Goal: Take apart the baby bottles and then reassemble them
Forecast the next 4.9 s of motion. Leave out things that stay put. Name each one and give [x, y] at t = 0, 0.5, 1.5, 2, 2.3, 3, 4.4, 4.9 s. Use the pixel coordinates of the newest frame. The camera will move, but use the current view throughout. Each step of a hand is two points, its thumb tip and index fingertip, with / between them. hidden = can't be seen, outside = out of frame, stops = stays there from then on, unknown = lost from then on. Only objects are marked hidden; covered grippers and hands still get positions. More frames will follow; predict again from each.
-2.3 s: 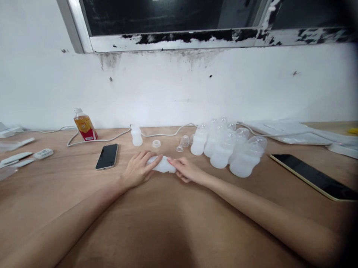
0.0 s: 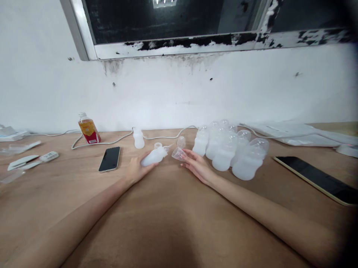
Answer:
frosted baby bottle: [153, 157] [158, 167] [191, 159] [204, 155] stops
screw collar with nipple: [163, 151] [169, 163] [197, 146] [208, 142] stops
clear dome cap: [179, 154] [177, 160] [200, 140] [209, 137] stops
translucent screw ring: [158, 145] [158, 145] [158, 145] [158, 145] [158, 145] [158, 145] [164, 168] [159, 160]
clear silicone nipple: [181, 150] [181, 150] [181, 150] [181, 150] [181, 150] [181, 150] [178, 153] [173, 165]
left hand: [156, 164]/[153, 151] [160, 173]/[161, 158] [165, 167]/[166, 161] [165, 168]/[165, 161] [166, 169]/[165, 161] [169, 187]/[170, 162] [167, 171]/[168, 164] [163, 166]/[161, 155]
right hand: [183, 155]/[180, 151] [178, 163]/[175, 154] [192, 148]/[194, 141] [206, 141]/[207, 133] [209, 140]/[208, 133] [172, 175]/[166, 154] [175, 156]/[176, 153] [172, 170]/[169, 166]

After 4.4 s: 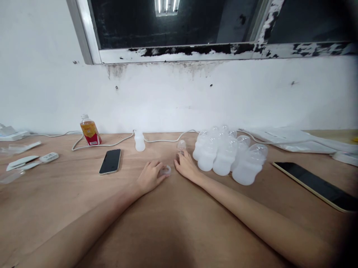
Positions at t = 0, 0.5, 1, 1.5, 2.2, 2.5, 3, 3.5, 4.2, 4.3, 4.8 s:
translucent screw ring: [166, 170] [160, 162] [161, 163] [163, 164] [168, 169] [170, 170] [168, 170] [169, 171] [170, 174] [170, 172] [170, 169]
clear silicone nipple: [178, 156] [174, 168] [175, 165] [176, 162] [170, 167] [170, 169] [167, 172] [168, 172] [169, 174] [169, 173] [170, 168]
left hand: [168, 174]/[168, 167] [164, 169]/[162, 158] [164, 169]/[162, 159] [165, 171]/[164, 160] [169, 176]/[170, 164] [168, 175]/[173, 164] [165, 170]/[166, 166] stops
right hand: [176, 159]/[176, 156] [173, 173]/[170, 169] [175, 166]/[175, 159] [176, 164]/[174, 157] [170, 171]/[166, 170] [168, 172]/[167, 162] [169, 173]/[164, 165] [171, 170]/[164, 166] [171, 171]/[165, 171] [171, 169]/[166, 169] [174, 172]/[166, 165]

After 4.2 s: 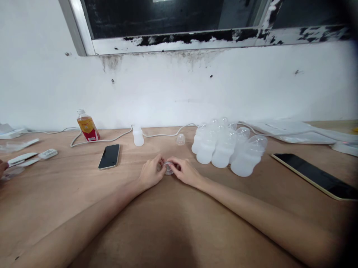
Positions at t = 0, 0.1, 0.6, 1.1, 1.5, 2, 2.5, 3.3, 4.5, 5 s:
frosted baby bottle: [138, 136] [138, 136] [138, 136] [138, 136] [138, 136] [138, 136] [138, 136] [138, 136] hidden [156, 152]
translucent screw ring: [168, 167] [168, 166] [169, 163] [167, 164] [166, 163] [168, 163] [167, 163] [168, 165] [172, 156] [172, 156]
clear silicone nipple: [168, 168] [168, 168] [169, 162] [167, 163] [166, 162] [168, 163] [167, 164] [168, 165] [172, 155] [172, 156]
right hand: [170, 165]/[164, 165] [170, 163]/[165, 163] [173, 166]/[164, 160] [170, 166]/[163, 160] [169, 166]/[162, 160] [170, 162]/[164, 158] [170, 161]/[163, 158] [170, 162]/[164, 161] [172, 154]/[169, 150] [175, 152]/[170, 151]

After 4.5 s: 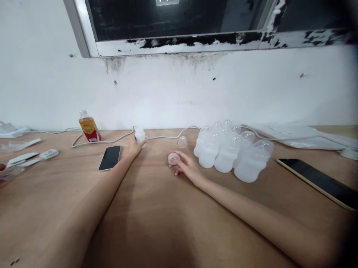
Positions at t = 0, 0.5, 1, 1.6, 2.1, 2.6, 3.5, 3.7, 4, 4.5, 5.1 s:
frosted baby bottle: hidden [157, 155] [161, 158] [162, 161] [161, 161] [162, 160] [153, 152] [154, 153] [156, 155] [159, 159] [161, 163]
translucent screw ring: [173, 159] [174, 159] [178, 154] [178, 155] [177, 158] [177, 158] [161, 144] [161, 145] [165, 148] [169, 153] [173, 159]
clear silicone nipple: [173, 158] [174, 159] [180, 153] [183, 155] [182, 158] [183, 159] [165, 139] [165, 140] [170, 144] [174, 149] [178, 157]
clear dome cap: [182, 141] [182, 141] [182, 141] [182, 141] [182, 141] [182, 141] [173, 149] [172, 150] [175, 172] [185, 154] [183, 158]
right hand: [174, 157]/[170, 153] [177, 154]/[171, 153] [181, 153]/[182, 145] [179, 163]/[178, 150] [178, 158]/[176, 158] [179, 166]/[171, 152] [174, 145]/[175, 137] [173, 156]/[168, 150] [175, 177]/[169, 165] [189, 151]/[188, 150] [180, 162]/[178, 152]

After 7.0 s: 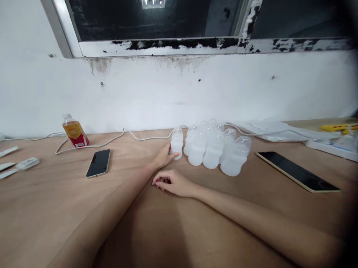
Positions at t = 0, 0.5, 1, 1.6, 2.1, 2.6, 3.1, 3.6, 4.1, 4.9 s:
frosted baby bottle: [177, 146] [183, 148] [184, 150] [184, 150] [184, 150] [184, 150] [184, 150] [184, 149] [162, 163] [162, 180]
translucent screw ring: [177, 136] [184, 138] [185, 139] [185, 139] [185, 139] [185, 139] [185, 139] [185, 138] [162, 153] [173, 176]
clear silicone nipple: [178, 131] [185, 132] [186, 133] [186, 133] [186, 133] [186, 133] [186, 133] [186, 133] [162, 147] [180, 173]
clear dome cap: [178, 132] [185, 132] [186, 133] [186, 133] [186, 133] [186, 133] [186, 133] [186, 133] [162, 147] [181, 173]
left hand: [179, 153]/[176, 144] [186, 157]/[184, 148] [176, 170]/[170, 155] [156, 184]/[159, 171] unknown
right hand: [157, 183]/[152, 186] [158, 184]/[152, 187] [165, 193]/[158, 194] [168, 189]/[160, 177] [166, 191]/[158, 176] unknown

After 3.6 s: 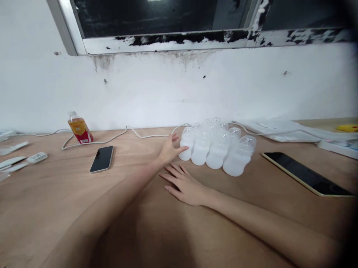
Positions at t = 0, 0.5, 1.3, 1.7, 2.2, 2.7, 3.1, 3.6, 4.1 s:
frosted baby bottle: [186, 147] [163, 161] [162, 178] [142, 161] [146, 162] [160, 164] [149, 176] [140, 147] [131, 141]
translucent screw ring: [187, 137] [163, 151] [174, 174] [147, 146] [149, 148] [167, 157] [163, 163] [168, 147] [168, 161]
clear silicone nipple: [189, 131] [164, 145] [180, 172] [148, 139] [151, 139] [170, 154] [168, 159] [171, 147] [169, 160]
clear dome cap: [189, 131] [164, 146] [181, 172] [179, 145] stops
left hand: [188, 147]/[178, 134] [163, 163]/[162, 152] [163, 195]/[168, 180] [144, 155]/[153, 151] [154, 159]/[156, 156] [162, 178]/[163, 168] [158, 182]/[164, 176] [141, 148]/[143, 141] [137, 146]/[128, 138]
right hand: [167, 187]/[160, 174] [172, 170]/[182, 146] [173, 181]/[177, 175] [178, 149]/[179, 139] [167, 145]/[165, 136] [162, 159]/[162, 161] [168, 157]/[162, 159] [170, 154]/[164, 143] [164, 162]/[170, 161]

